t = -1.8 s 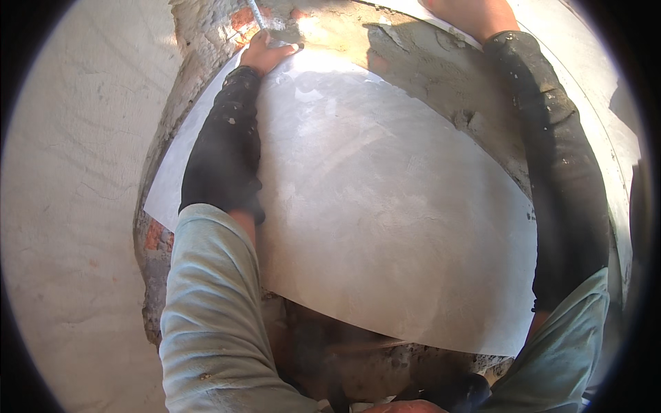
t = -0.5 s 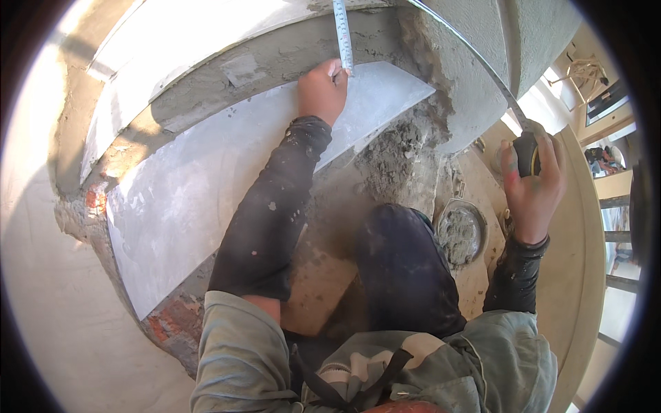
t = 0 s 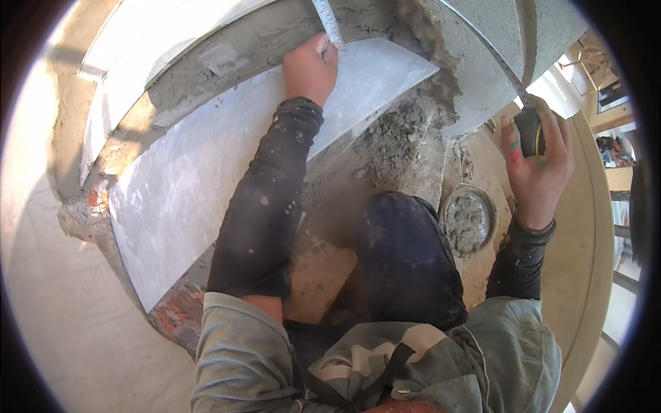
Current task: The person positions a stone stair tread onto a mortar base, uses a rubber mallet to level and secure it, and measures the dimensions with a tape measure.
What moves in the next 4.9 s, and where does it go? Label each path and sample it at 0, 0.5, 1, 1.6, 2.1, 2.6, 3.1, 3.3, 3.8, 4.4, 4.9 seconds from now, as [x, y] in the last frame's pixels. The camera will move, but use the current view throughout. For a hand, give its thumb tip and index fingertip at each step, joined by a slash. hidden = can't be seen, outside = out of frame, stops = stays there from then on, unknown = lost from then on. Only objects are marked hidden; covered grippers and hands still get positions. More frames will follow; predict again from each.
black and yellow tape measure: [530, 131] [535, 151] [542, 161] [542, 162] [385, 229] [357, 227] [333, 225] stops
rubber mallet with wooden handle: [264, 272] [264, 272] [264, 272] [264, 272] [264, 272] [264, 272] [269, 279] [273, 281] [183, 104] [179, 111] [191, 114]
left hand: [336, 46]/[328, 43] [338, 45]/[335, 39] [350, 44]/[348, 36] [326, 61]/[323, 52] [308, 254]/[313, 247] [239, 228]/[200, 187] [218, 224]/[198, 185] [219, 221]/[202, 182] [214, 223]/[199, 185] stops
right hand: [511, 120]/[531, 101] [521, 138]/[539, 123] [525, 148]/[544, 131] [526, 154]/[543, 134] [371, 263]/[343, 205] [329, 239]/[313, 224] [294, 251]/[291, 241] [325, 256]/[331, 243] [254, 98]/[278, 84] [237, 111]/[252, 92] [249, 125]/[257, 105]

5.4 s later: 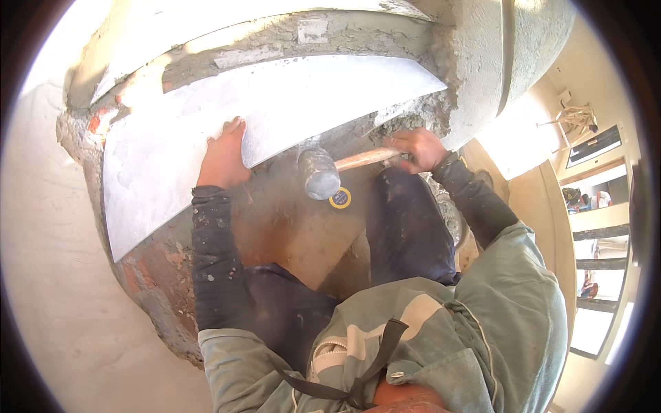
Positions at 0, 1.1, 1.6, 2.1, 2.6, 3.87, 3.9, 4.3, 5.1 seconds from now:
black and yellow tape measure: [340, 197] [340, 197] [361, 186] [407, 180] [496, 186] [486, 126] [485, 126] [484, 126] [287, 52]
rubber mallet with wooden handle: [349, 163] [327, 178] [337, 180] [346, 182] [354, 183] stops
left hand: [248, 165]/[242, 122] [285, 166]/[280, 130] [353, 189]/[345, 178] [411, 173]/[404, 157] [342, 53]/[334, 49] [398, 62]/[389, 60] [397, 61]/[389, 59] [395, 62]/[389, 61] [148, 131]/[144, 139]
right hand: [391, 161]/[384, 140] [348, 207]/[336, 189] [357, 198]/[350, 179] [408, 194]/[424, 148] [484, 193]/[490, 172] [481, 116]/[494, 99] [481, 116]/[493, 100] [479, 117]/[492, 100] [270, 55]/[276, 38]

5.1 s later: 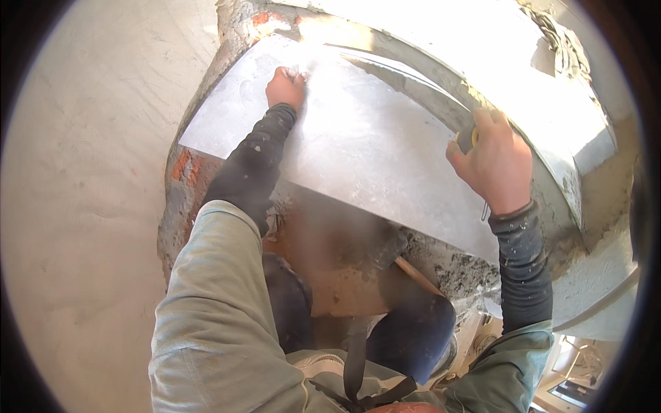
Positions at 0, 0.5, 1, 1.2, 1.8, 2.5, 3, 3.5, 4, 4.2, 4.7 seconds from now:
black and yellow tape measure: [468, 138] [355, 14] hidden hidden hidden [338, 22] [341, 23] [363, 23] [390, 40] [395, 48] [398, 49]
left hand: [303, 75]/[293, 78] [282, 47]/[279, 39] [284, 44]/[276, 34] [287, 42]/[277, 33] [293, 38]/[278, 32] [293, 37]/[278, 33] [294, 38]/[278, 33] [303, 50]/[292, 31] [311, 50]/[305, 43] stops
right hand: [459, 142]/[478, 135] [344, 17]/[355, 16] [329, 11]/[338, 10] [331, 16]/[341, 17] [332, 13]/[339, 13] [323, 20]/[338, 19] [324, 24]/[343, 21] [348, 27]/[357, 19] [376, 43]/[387, 38] [380, 49]/[389, 44] [388, 53]/[398, 47]

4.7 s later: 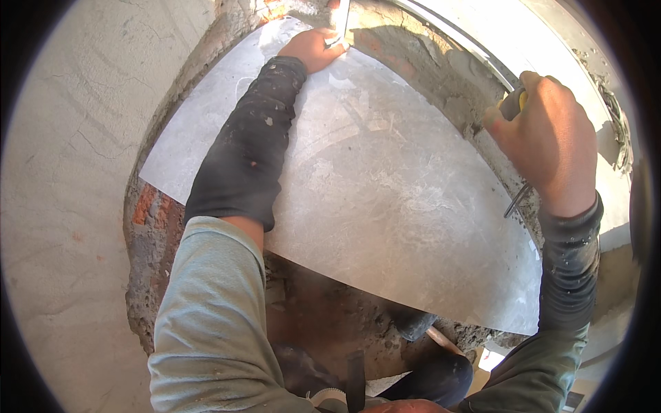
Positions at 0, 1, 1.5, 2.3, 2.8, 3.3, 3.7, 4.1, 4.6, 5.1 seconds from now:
black and yellow tape measure: [513, 103] [490, 190] [502, 201] stops
rubber mallet with wooden handle: [432, 332] [432, 332] [433, 331] hidden hidden hidden [383, 8] [377, 40] [353, 41] [335, 56]
left hand: [344, 48]/[333, 36] [375, 79]/[362, 66] [318, 201]/[330, 122] [269, 230]/[311, 150] [267, 232]/[306, 151] [275, 233]/[314, 151] [280, 233]/[322, 150] [277, 234]/[322, 152] [269, 231]/[315, 148] [258, 230]/[303, 150]
right hand: [514, 114]/[528, 111] [470, 192]/[504, 164] [443, 349]/[456, 335] unknown

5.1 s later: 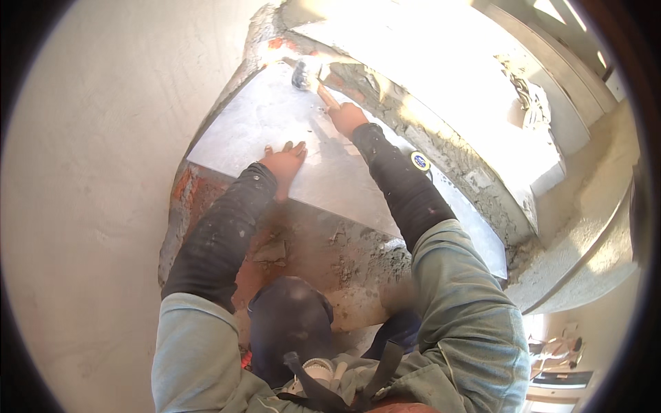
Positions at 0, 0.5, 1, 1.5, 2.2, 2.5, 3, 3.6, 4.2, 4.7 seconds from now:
black and yellow tape measure: [419, 162] [419, 162] [419, 162] [419, 162] [419, 162] [419, 162] [417, 163] [424, 182] [401, 324] [397, 325]
rubber mallet with wooden handle: [321, 92] [327, 51] [325, 89] [388, 118] [375, 290] [359, 288] [367, 295] stops
left hand: [274, 194]/[302, 147] [279, 191]/[306, 145] [272, 192]/[299, 147] [275, 189]/[302, 144] [264, 189]/[293, 138] [315, 188]/[327, 142] [399, 181]/[407, 148] [420, 190]/[411, 156] [395, 324]/[376, 305] [369, 308]/[364, 303]
right hand: [330, 107]/[341, 110] [333, 76]/[345, 76] [330, 113]/[339, 113] [380, 162]/[389, 166] [402, 303]/[406, 291] [380, 289]/[382, 284] [430, 296]/[432, 301] [436, 332]/[440, 324] [389, 344]/[387, 306] [380, 334]/[372, 308]

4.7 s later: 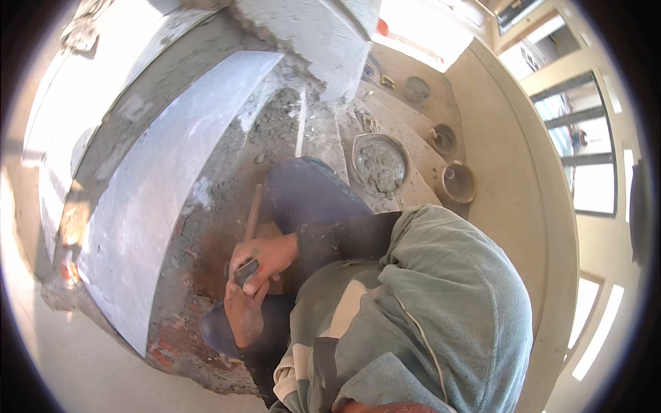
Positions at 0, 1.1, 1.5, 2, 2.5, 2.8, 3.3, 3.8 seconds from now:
black and yellow tape measure: [246, 272] [374, 202] [303, 208] [158, 189] [127, 187] [129, 178] [135, 168] [139, 167]
left hand: [229, 285]/[239, 269] [87, 338]/[79, 327] [110, 316]/[112, 317] [106, 267]/[106, 267] [84, 260]/[85, 263] [84, 257]/[83, 263] [84, 244]/[79, 261] [82, 242]/[76, 257]
right hand: [251, 292]/[233, 278] [414, 173]/[390, 133] [350, 170]/[342, 145] [158, 205]/[140, 191] [128, 196]/[112, 187] [128, 189]/[110, 180] [136, 178]/[118, 168] [141, 175]/[120, 165]

